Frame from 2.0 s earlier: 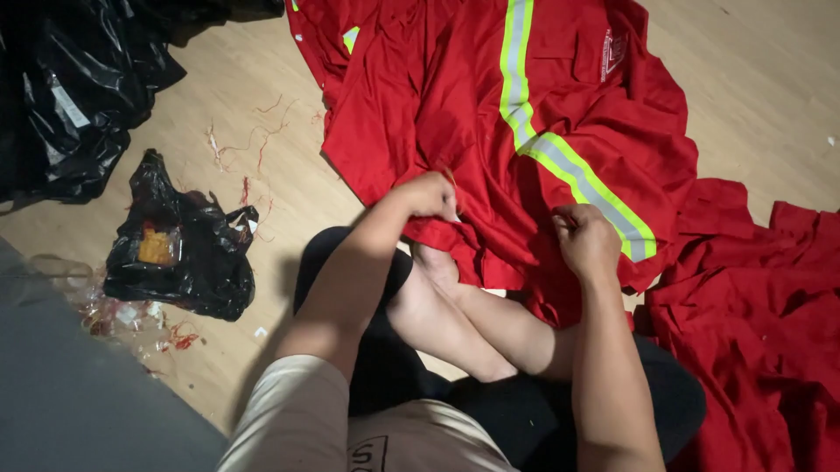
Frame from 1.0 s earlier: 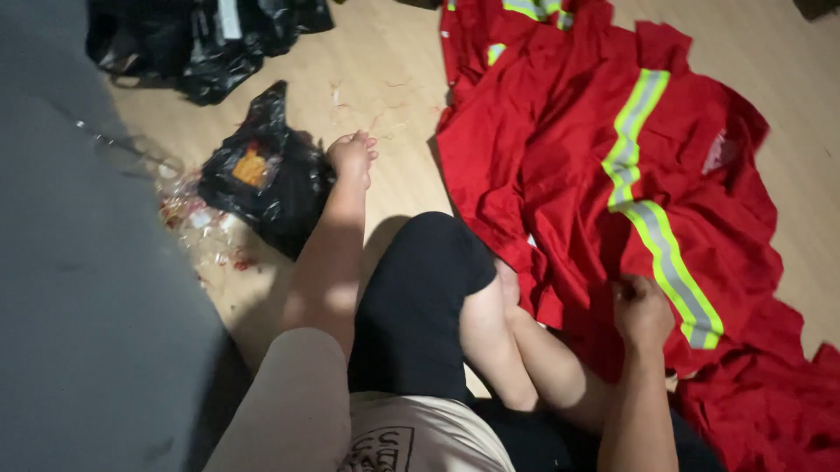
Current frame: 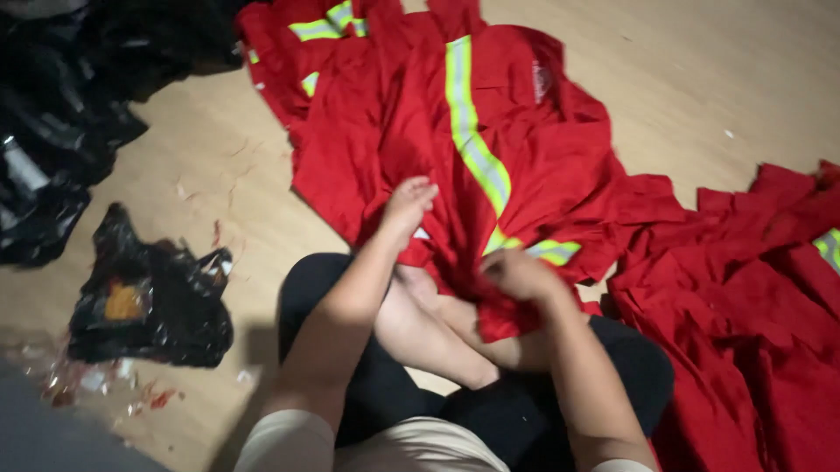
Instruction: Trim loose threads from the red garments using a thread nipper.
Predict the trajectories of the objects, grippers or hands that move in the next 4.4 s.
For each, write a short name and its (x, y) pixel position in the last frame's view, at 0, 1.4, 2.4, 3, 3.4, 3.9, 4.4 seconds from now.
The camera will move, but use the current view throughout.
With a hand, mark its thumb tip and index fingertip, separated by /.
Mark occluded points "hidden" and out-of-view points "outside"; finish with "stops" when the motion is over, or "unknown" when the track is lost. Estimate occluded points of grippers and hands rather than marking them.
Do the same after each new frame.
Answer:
red work jacket with reflective stripes: (505, 177) (519, 214) (521, 229) (560, 223) (531, 203) (546, 218) (548, 217)
left hand: (437, 187)/(425, 180) (502, 300)/(515, 299) (498, 251)/(503, 248) (444, 195)/(439, 202) (418, 167)/(421, 163) (415, 154)/(408, 140) (469, 189)/(447, 187)
right hand: (488, 272)/(476, 270) (500, 253)/(493, 254) (550, 208)/(562, 174) (729, 251)/(755, 236) (531, 219)/(542, 193) (672, 209)/(672, 213) (667, 206)/(667, 211)

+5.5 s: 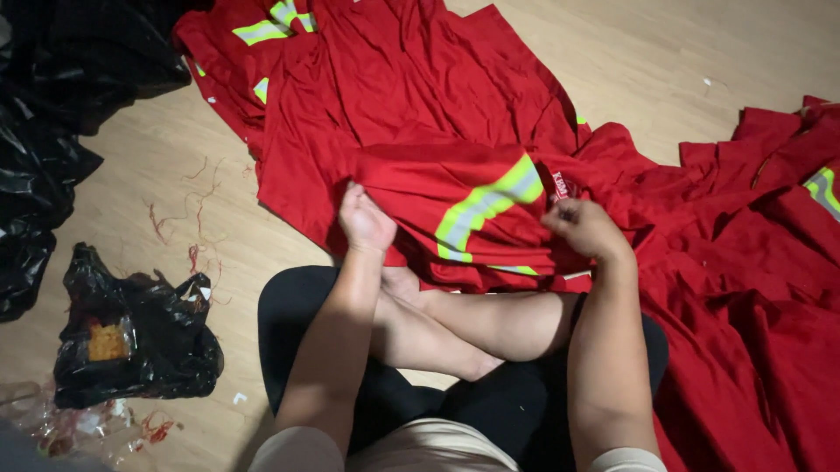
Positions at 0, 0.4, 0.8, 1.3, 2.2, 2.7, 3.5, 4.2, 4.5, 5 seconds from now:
red work jacket with reflective stripes: (479, 216) (460, 199) (463, 199) (468, 219) (473, 220) (488, 221) (472, 218) (467, 210) stops
left hand: (359, 186)/(357, 177) (304, 179)/(282, 182) (330, 174)/(281, 167) (452, 242)/(478, 201) (440, 212)/(441, 205) (437, 202)/(439, 196) (420, 192)/(426, 179) (463, 266)/(469, 238) (463, 266)/(478, 229) (468, 266)/(477, 230)
right hand: (548, 225)/(549, 225) (548, 221)/(558, 196) (495, 254)/(483, 228) (459, 304)/(451, 290) (584, 241)/(584, 235) (629, 209)/(670, 190) (563, 252)/(569, 248) (537, 206)/(543, 200) (559, 195)/(565, 194) (557, 201)/(555, 193)

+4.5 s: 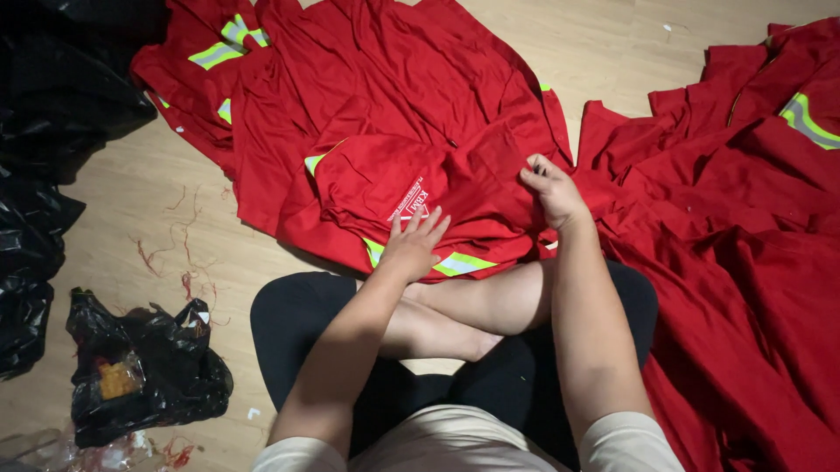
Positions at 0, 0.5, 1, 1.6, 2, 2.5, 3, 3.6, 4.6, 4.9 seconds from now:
red work jacket with reflective stripes: (440, 203) (436, 200) (437, 201) (417, 203) (423, 201) (431, 204) (431, 205) (429, 203) (422, 211) (424, 209)
left hand: (438, 258)/(447, 219) (443, 257)/(447, 220) (420, 204)/(438, 209) (410, 228)/(413, 201) (399, 222)/(400, 202) (329, 194)/(302, 186) (322, 199)/(293, 190) (322, 199)/(294, 186) (448, 187)/(446, 184) (401, 176)/(400, 177)
right hand: (519, 173)/(524, 170) (521, 178)/(518, 170) (488, 195)/(484, 186) (412, 256)/(401, 242) (414, 254)/(399, 242) (541, 176)/(536, 165) (520, 192)/(520, 191) (550, 158)/(575, 139) (509, 195)/(509, 192) (508, 187)/(507, 183)

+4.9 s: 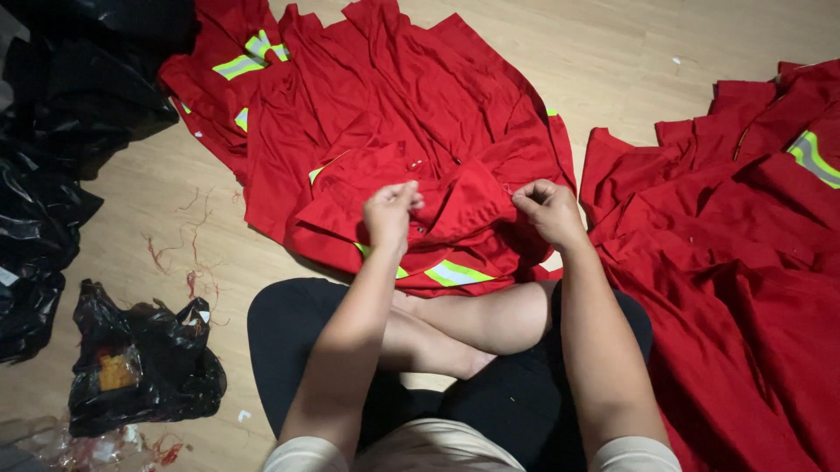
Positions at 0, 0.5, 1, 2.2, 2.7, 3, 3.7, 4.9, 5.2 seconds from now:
red work jacket with reflective stripes: (433, 216) (419, 215) (431, 223) (436, 221) (433, 219) (420, 217) (406, 217) stops
left hand: (413, 184)/(412, 185) (459, 262)/(457, 255) (473, 313)/(480, 276) (478, 303)/(485, 301) (419, 248)/(428, 250) (329, 203)/(323, 196) (285, 201)/(285, 202) (309, 209)/(313, 186) (305, 209)/(315, 188)
right hand: (515, 200)/(514, 197) (512, 235)/(513, 233) (579, 200)/(587, 178) (536, 182)/(536, 181) (555, 192)/(556, 178) (501, 224)/(495, 198) (509, 230)/(516, 212) (489, 233)/(491, 215) (507, 217)/(491, 208)

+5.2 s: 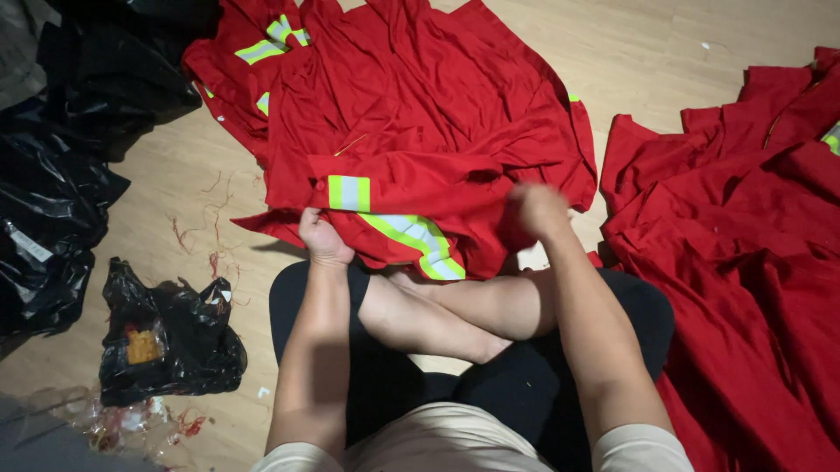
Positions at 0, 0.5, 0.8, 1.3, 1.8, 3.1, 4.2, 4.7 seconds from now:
red work jacket with reflective stripes: (420, 203) (435, 198) (432, 199) (440, 235) (438, 243) (417, 195) (426, 191) (415, 199)
left hand: (320, 197)/(330, 176) (347, 186)/(358, 183) (355, 193)/(353, 183) (472, 339)/(489, 308) (458, 258)/(457, 246) (265, 215)/(255, 203) (338, 200)/(325, 189) (312, 190)/(293, 184)
right hand: (522, 209)/(506, 200) (576, 169)/(570, 157) (596, 171)/(596, 159) (606, 180)/(607, 161) (511, 205)/(507, 189) (581, 214)/(570, 209) (577, 156)/(577, 157) (544, 182)/(544, 170)

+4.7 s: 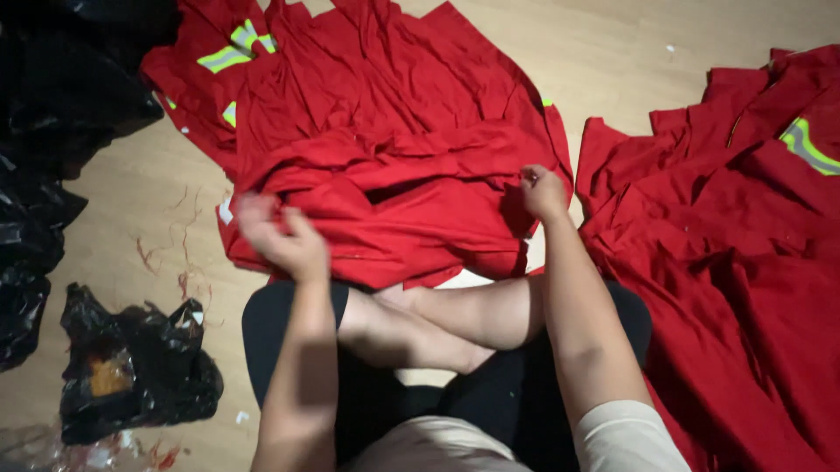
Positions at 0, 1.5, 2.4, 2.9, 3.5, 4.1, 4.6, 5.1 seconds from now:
red work jacket with reflective stripes: (394, 203) (389, 199) (378, 206) stops
black thread nipper: hidden (517, 224) (525, 195) (530, 177) (493, 194) (482, 193) (487, 198) (493, 199)
left hand: (285, 202)/(264, 196) (467, 178)/(472, 179) (453, 177)/(460, 183) (435, 186)/(440, 186) (440, 186)/(444, 189) (451, 186)/(454, 189) (457, 189)/(459, 192) (461, 193)/(464, 194)
right hand: (522, 182)/(521, 170) (511, 181)/(513, 169) (513, 187)/(526, 209) (523, 189)/(536, 147) (492, 215)/(496, 181) (485, 204)/(489, 191) (490, 210)/(496, 197) (497, 209)/(501, 204)

